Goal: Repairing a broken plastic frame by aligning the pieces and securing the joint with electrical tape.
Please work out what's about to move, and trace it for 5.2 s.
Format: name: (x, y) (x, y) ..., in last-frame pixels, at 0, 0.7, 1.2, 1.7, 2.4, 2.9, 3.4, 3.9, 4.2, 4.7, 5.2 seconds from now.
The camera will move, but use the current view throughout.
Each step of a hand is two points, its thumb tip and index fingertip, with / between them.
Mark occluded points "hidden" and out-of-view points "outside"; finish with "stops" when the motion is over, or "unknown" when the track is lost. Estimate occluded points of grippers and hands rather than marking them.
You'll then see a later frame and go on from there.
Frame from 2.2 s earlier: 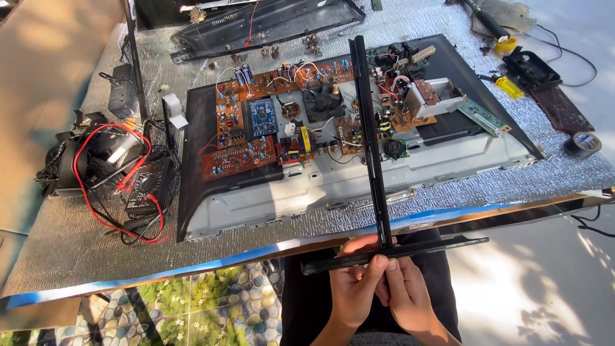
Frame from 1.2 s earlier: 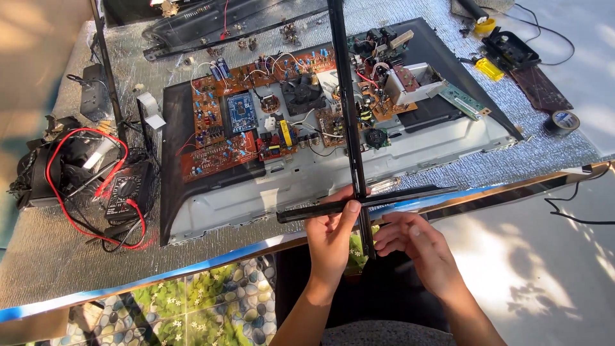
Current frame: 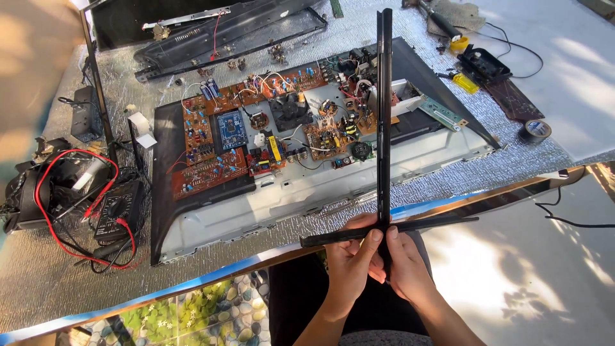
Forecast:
long black plastic frame strip: (383, 139) (469, 85) (530, 44) (469, 62) (459, 79) stops
short black plastic frame strip: (389, 229) (461, 152) (533, 76) (486, 86) (476, 89) stops
roll of black electrical tape: (535, 131) (535, 131) (535, 131) (535, 131) (535, 131) (537, 126) (441, 200) (410, 249) (404, 254) (410, 242) (400, 247)
left hand: (377, 233)/(378, 218) (420, 195)/(404, 164) (384, 192)/(390, 190) (382, 192)/(387, 192) (378, 197)/(384, 197) (380, 197)/(385, 197) (441, 211)/(438, 189) (422, 253)/(407, 225) (399, 243)/(399, 235) (399, 246)/(400, 237) (383, 239)/(380, 241)
right hand: (391, 227)/(369, 258) (470, 147)/(445, 181) (539, 70)/(519, 91) (491, 80)/(480, 102) (502, 75)/(510, 97) (535, 135)/(538, 128) (464, 194)/(450, 210) (429, 265)/(414, 252) (417, 270)/(408, 265) (405, 266)/(404, 251) (399, 268)/(398, 256)

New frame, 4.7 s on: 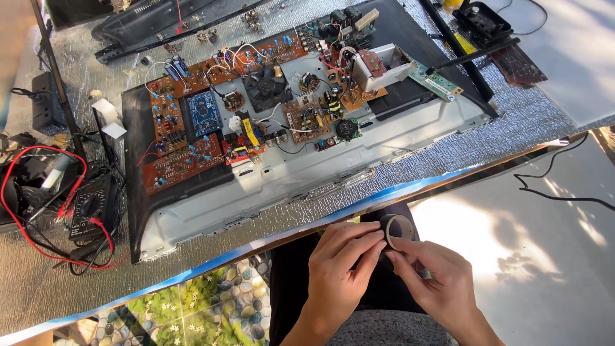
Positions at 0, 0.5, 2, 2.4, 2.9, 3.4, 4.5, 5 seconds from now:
roll of black electrical tape: (398, 233) (388, 238) (404, 259) (399, 308) (413, 257) (427, 272) (454, 154) (516, 140)
left hand: (384, 242)/(384, 233) (368, 235)/(364, 237) (384, 250)/(387, 239) (383, 238)/(387, 238) (369, 229)/(372, 223) (374, 255)/(370, 238) (349, 233)/(335, 212) (354, 235)/(340, 212)
right hand: (393, 258)/(392, 243) (386, 260)/(385, 247) (403, 247)/(393, 221) (390, 300)/(367, 259) (416, 253)/(401, 239) (409, 254)/(396, 253) (459, 154)/(449, 157) (494, 139)/(494, 126)

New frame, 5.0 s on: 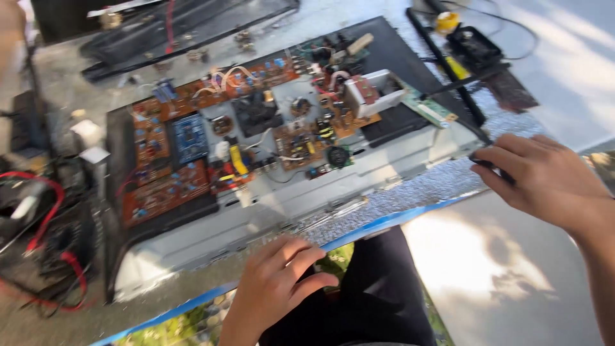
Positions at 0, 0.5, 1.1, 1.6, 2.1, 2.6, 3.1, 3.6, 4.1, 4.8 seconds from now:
long black plastic frame strip: (445, 65) (445, 65) (445, 65) (445, 54) (461, 41) (292, 111) (291, 126) (259, 145) (312, 140) (346, 133)
short black plastic frame strip: (465, 82) (465, 82) (454, 77) (465, 68) (509, 40) (363, 90) (418, 175) (407, 232) (411, 235) (403, 235)
roll of black electrical tape: (500, 168) (530, 92) (469, 85) (489, 93) (509, 109) (421, 208) (397, 253) (388, 265) (388, 263) (385, 257)
left hand: (338, 280)/(323, 255) (353, 275)/(336, 257) (404, 212)/(394, 192) (442, 82)/(441, 85) (461, 61)/(449, 86) (363, 170)/(362, 188) (348, 220)/(339, 223) (352, 258)/(345, 254) (348, 263)/(357, 246) (348, 251)/(344, 214)
right hand: (477, 169)/(477, 155) (503, 96)/(514, 81) (448, 101)/(467, 83) (477, 96)/(487, 89) (483, 108)/(510, 103) (392, 205)/(421, 206) (380, 242)/(403, 242) (380, 252)/(392, 242) (380, 249)/(390, 240) (378, 240)/(396, 237)

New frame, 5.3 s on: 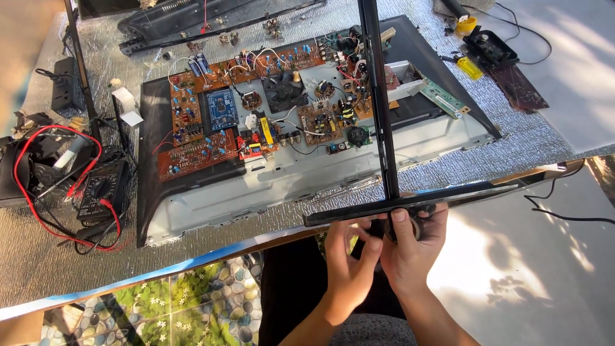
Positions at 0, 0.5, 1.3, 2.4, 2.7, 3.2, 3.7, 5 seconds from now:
long black plastic frame strip: (381, 106) (358, 106) (435, 110) (372, 114) (366, 114) (354, 117) (361, 120) (421, 121)
short black plastic frame strip: (408, 203) (406, 207) (391, 214) (380, 215) (379, 214) (370, 210) (384, 225) (378, 236)
roll of black electrical tape: (404, 227) (409, 231) (416, 236) (406, 238) (403, 237) (470, 255) (395, 265) (420, 270)
left hand: (378, 242)/(373, 217) (385, 212)/(396, 193) (368, 218)/(379, 196) (356, 219)/(368, 202) (350, 216)/(363, 208) (350, 217)/(356, 209) (359, 225)/(366, 212) (377, 238)/(376, 228)
right hand: (398, 212)/(418, 218) (398, 220)/(420, 220) (430, 216)/(427, 205) (414, 214)/(413, 206) (419, 214)/(404, 211) (465, 242)/(458, 239) (392, 265)/(375, 257) (405, 245)/(382, 226)

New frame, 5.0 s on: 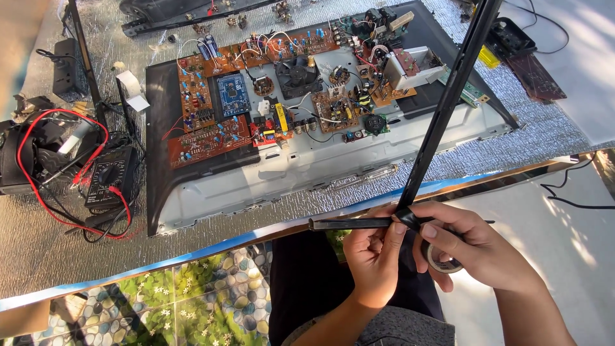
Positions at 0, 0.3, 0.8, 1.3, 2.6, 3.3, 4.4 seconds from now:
long black plastic frame strip: (448, 104) (442, 105) (429, 109) (413, 110) (426, 112) (459, 115) (510, 128)
short black plastic frame strip: (400, 222) (394, 225) (383, 221) (381, 220) (404, 218) (427, 227) (437, 231)
roll of black electrical tape: (444, 256) (439, 258) (434, 264) (428, 254) (419, 232) hidden hidden
left hand: (398, 224)/(397, 214) (395, 224)/(390, 220) (382, 220)/(378, 218) (379, 220)/(374, 220) (392, 220)/(389, 217) (416, 225)/(410, 220) (401, 223)/(310, 195)
right hand: (428, 231)/(404, 212) (423, 230)/(397, 216) (419, 240)/(389, 228) (412, 245)/(400, 247) (399, 223)/(394, 212) (417, 231)/(408, 223) (424, 230)/(429, 228)

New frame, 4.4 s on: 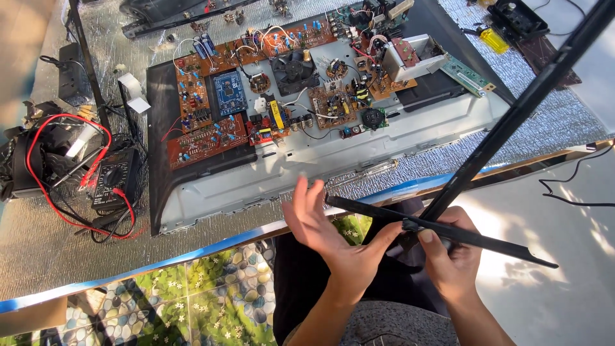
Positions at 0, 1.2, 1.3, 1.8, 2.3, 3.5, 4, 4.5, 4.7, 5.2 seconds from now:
long black plastic frame strip: (514, 120) (454, 116) (458, 118) (441, 106) (422, 91) (340, 89) (345, 105) (353, 104) (345, 102) (384, 102)
short black plastic frame strip: (437, 230) (448, 232) (448, 234) (429, 210) (439, 188) (440, 185) (444, 196) (446, 189) (430, 178) (427, 174)
roll of black electrical tape: hidden (436, 244) (433, 244) (434, 225) (431, 211) (424, 218) (436, 207) (412, 188) hidden hidden
left hand: (397, 224)/(301, 198) (397, 206)/(387, 206) (394, 214)/(393, 206) (400, 210)/(396, 201) (391, 214)/(394, 186) (394, 199)/(379, 210) (394, 209)/(391, 211) (396, 207)/(399, 185) (391, 196)/(393, 183) (396, 191)/(383, 200)
right hand: (424, 229)/(430, 226) (410, 238)/(415, 231) (409, 239)/(410, 227) (403, 219)/(402, 205) (399, 208)/(393, 206) (400, 218)/(398, 191) (414, 219)/(438, 199) (398, 194)/(426, 177) (401, 199)/(398, 193) (397, 207)/(395, 207)

